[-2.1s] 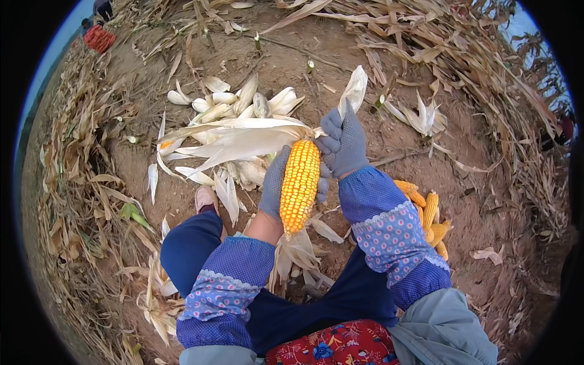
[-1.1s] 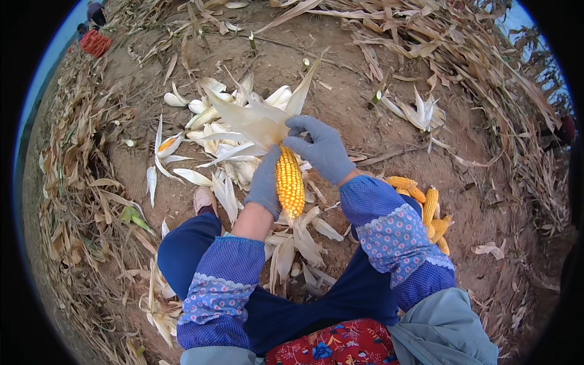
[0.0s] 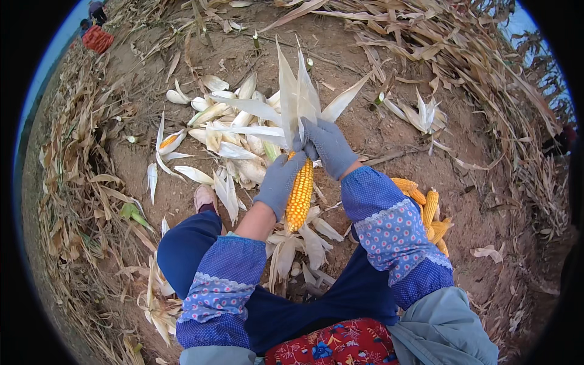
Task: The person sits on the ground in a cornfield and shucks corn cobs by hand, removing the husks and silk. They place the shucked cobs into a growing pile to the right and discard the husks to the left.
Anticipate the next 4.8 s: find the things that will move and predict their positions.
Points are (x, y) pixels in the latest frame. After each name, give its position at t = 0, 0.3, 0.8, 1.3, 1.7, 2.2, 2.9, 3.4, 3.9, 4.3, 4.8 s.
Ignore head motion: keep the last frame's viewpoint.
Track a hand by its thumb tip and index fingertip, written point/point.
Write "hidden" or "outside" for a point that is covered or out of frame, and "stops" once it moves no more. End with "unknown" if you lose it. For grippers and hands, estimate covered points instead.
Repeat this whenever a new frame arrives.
yellow corn cob: (298, 192) (296, 186) (275, 172) (292, 182) (297, 190) (297, 193) (303, 187) (280, 170) (295, 188) (302, 190) (302, 189)
long white husk leaf: hidden hidden hidden hidden hidden hidden (307, 96) (235, 74) (323, 124) (334, 82) (391, 75)
left hand: (301, 154)/(306, 157) (286, 145)/(307, 153) (249, 136)/(269, 140) (280, 143)/(291, 145) (292, 147)/(299, 146) (294, 150)/(305, 152) (288, 147)/(313, 154) (260, 136)/(271, 138) (300, 151)/(301, 155) (292, 148)/(311, 158) (289, 146)/(315, 155)
right hand: (303, 123)/(298, 138) (327, 107)/(321, 119) (304, 188)/(308, 176) (292, 137)/(298, 118) (291, 145)/(290, 134) (288, 149)/(285, 139) (335, 105)/(324, 116) (308, 198)/(312, 183) (295, 127)/(289, 125) (321, 108)/(312, 122) (372, 93)/(363, 103)

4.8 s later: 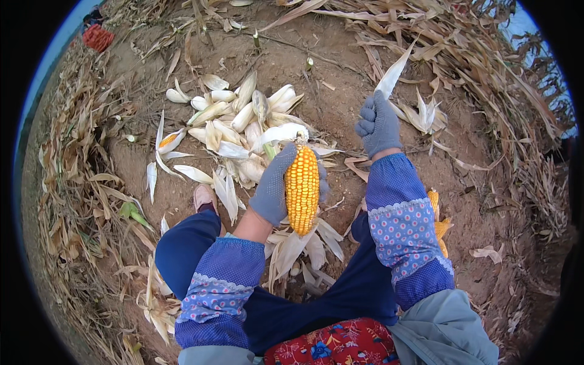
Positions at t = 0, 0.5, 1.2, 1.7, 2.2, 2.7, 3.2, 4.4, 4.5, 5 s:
yellow corn cob: (302, 189) (292, 183) (296, 190) (303, 183) (303, 184) (305, 177) (262, 159) (318, 138) (349, 131) hidden
pair of white husk leaves: hidden (235, 134) (261, 126) (276, 116) (283, 131) (284, 108) (332, 104) hidden hidden hidden
left hand: (288, 146)/(315, 155) (300, 154)/(294, 150) (308, 159)/(303, 156) (308, 160)/(318, 167) (314, 160)/(317, 171) (307, 149)/(312, 156) (259, 130)/(265, 139) (288, 178)/(284, 171) (281, 175)/(280, 171) (283, 167)/(270, 154)
right hand: (373, 92)/(364, 102) (306, 144)/(308, 133) (294, 143)/(297, 143) (312, 123)/(301, 129) (306, 126)/(296, 134) (303, 116)/(298, 121) (341, 104)/(337, 111) (323, 122)/(333, 106) (348, 121)/(358, 100) (397, 159)/(403, 139)

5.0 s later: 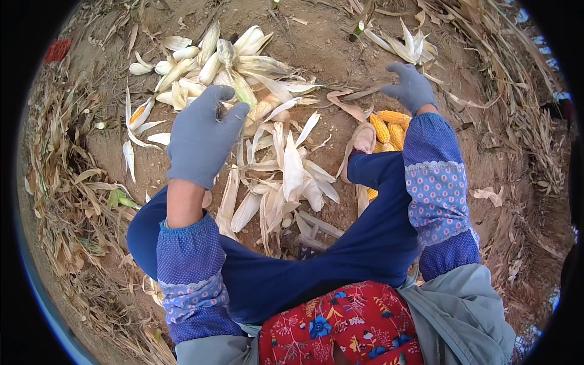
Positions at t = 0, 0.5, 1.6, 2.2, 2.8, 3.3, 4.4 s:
corn ear with tan husk: (262, 109) (262, 109) (262, 109) (262, 109) (265, 134) (259, 132) (247, 132)
pile of loose pale husks: (281, 182) (266, 187) (220, 220) (261, 236) stops
left hand: (244, 108)/(229, 98) (183, 128)/(170, 111) (186, 164)/(160, 136) (179, 161)/(168, 131) (193, 152)/(179, 125) (203, 131)/(190, 116) (250, 91)/(233, 99)
right hand: (385, 89)/(390, 67) (295, 191)/(275, 157) (233, 258)/(227, 249) (277, 123)/(280, 116) (276, 136)/(273, 128) (257, 141)/(260, 121) (251, 103)/(251, 99)

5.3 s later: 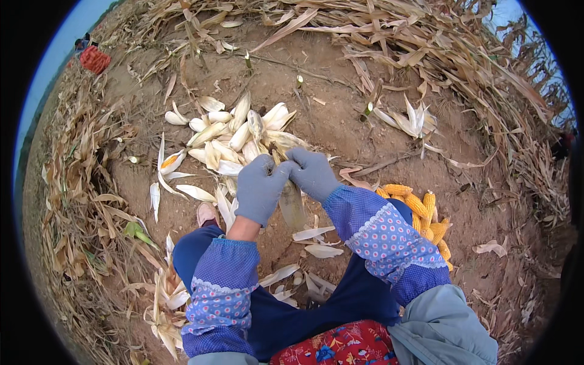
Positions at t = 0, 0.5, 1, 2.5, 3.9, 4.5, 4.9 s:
corn ear with tan husk: (290, 196) (284, 196) (312, 162) (298, 171) (300, 206) (292, 194) (300, 196)
cream husk bunch with pointed leaves: hidden hidden hidden hidden (331, 142) (308, 139) (307, 150)
left hand: (286, 165)/(271, 176) (271, 149)/(272, 155) (294, 183)/(283, 186) (296, 173)/(286, 162) (308, 206)/(307, 195) (306, 195)/(289, 183) (309, 210)/(290, 189)
right hand: (287, 163)/(291, 163) (299, 146)/(297, 148) (335, 120)/(331, 124) (316, 132)/(311, 136) (365, 108)/(360, 108) (287, 163)/(296, 177) (290, 166)/(295, 178)

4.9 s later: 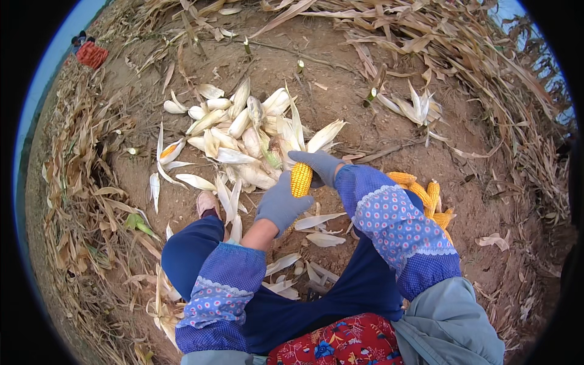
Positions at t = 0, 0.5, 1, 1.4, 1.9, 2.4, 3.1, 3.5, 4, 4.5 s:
corn ear with tan husk: (299, 185) (303, 187) (282, 173) (251, 164) (253, 159) (282, 163) hidden hidden hidden hidden
cream husk bunch with pointed leaves: (308, 137) (311, 128) (316, 130) (261, 253) (277, 264) stops
left hand: (309, 199)/(290, 177) (307, 205)/(293, 178) (295, 183)/(274, 156) (254, 144)/(254, 148) (269, 163)/(247, 148) (288, 190)/(270, 164) (296, 221)/(292, 201) (287, 231)/(283, 204) (269, 236)/(266, 212) (267, 222)/(253, 199)
right hand: (290, 154)/(296, 166) (295, 162)/(304, 161) (308, 165)/(319, 165) (271, 273)/(285, 265) (275, 160)/(264, 175) (285, 147)/(284, 142) (388, 161)/(394, 154) (300, 163)/(302, 157) (270, 173)/(271, 167) (270, 171)/(266, 170)

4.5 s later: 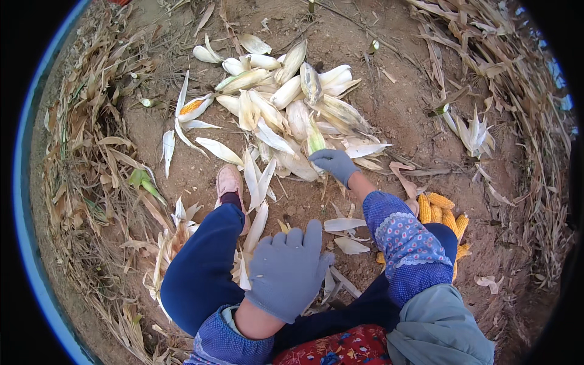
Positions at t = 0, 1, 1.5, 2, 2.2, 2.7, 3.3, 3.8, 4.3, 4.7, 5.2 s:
corn ear with greenish husk: (316, 142) (355, 173) (360, 168) (358, 161) (362, 159) (376, 165) (369, 166) (370, 165) (367, 156) (377, 147) (400, 148)
left hand: (326, 258)/(314, 226) (339, 140)/(331, 156) (339, 130)/(337, 147) (326, 134)/(329, 138) (321, 133)/(325, 133) (348, 134)/(346, 134) (333, 132)/(331, 128) (336, 135)/(339, 124) (331, 128)/(338, 119) (340, 137)/(343, 130) (297, 121)/(316, 112)
right hand: (317, 162)/(312, 159) (368, 219)/(359, 213) (373, 212)/(365, 204) (373, 210)/(369, 202) (375, 207)/(376, 191) (376, 200)/(389, 154) (370, 207)/(390, 159) (376, 201)/(397, 158) (365, 195)/(394, 146) (382, 171)/(398, 132) (442, 137)/(424, 137)

